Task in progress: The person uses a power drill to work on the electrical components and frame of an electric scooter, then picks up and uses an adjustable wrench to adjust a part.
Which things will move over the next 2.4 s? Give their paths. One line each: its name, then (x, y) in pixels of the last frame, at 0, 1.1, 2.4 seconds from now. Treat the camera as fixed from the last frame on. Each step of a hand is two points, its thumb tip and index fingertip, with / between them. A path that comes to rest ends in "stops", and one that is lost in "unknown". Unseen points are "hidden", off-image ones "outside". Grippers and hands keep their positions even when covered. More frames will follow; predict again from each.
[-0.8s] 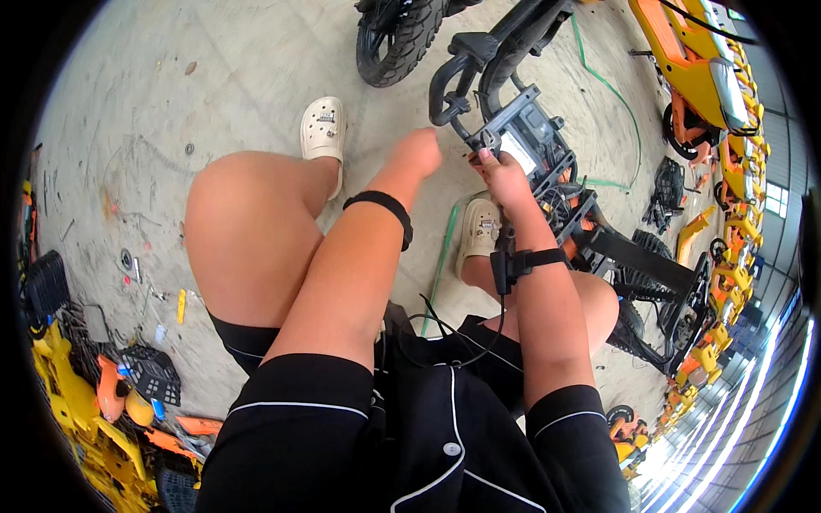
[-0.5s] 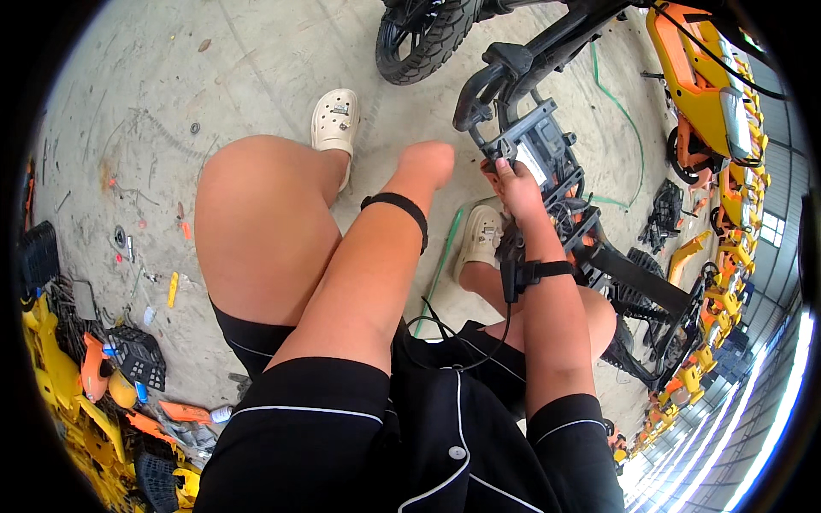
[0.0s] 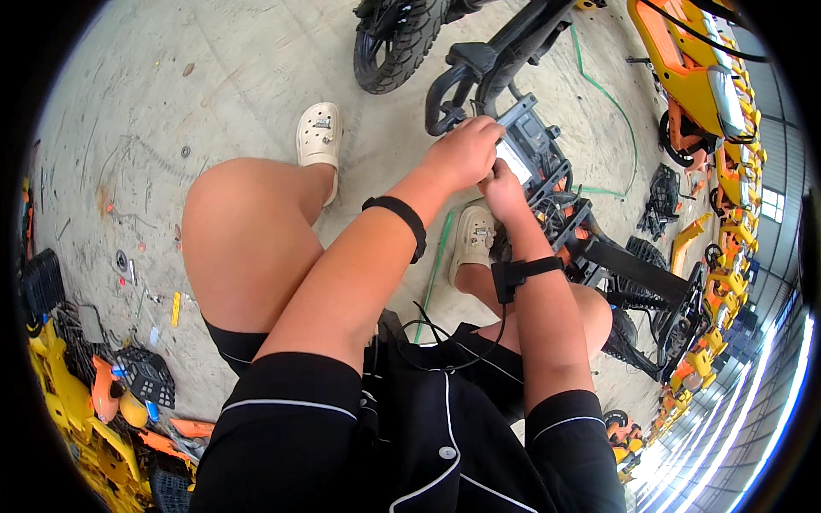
left hand: (492, 144)/(500, 130) (491, 138)/(493, 142) (451, 170)/(446, 157)
right hand: (479, 163)/(487, 166) (484, 180)/(490, 178) (508, 145)/(501, 140)

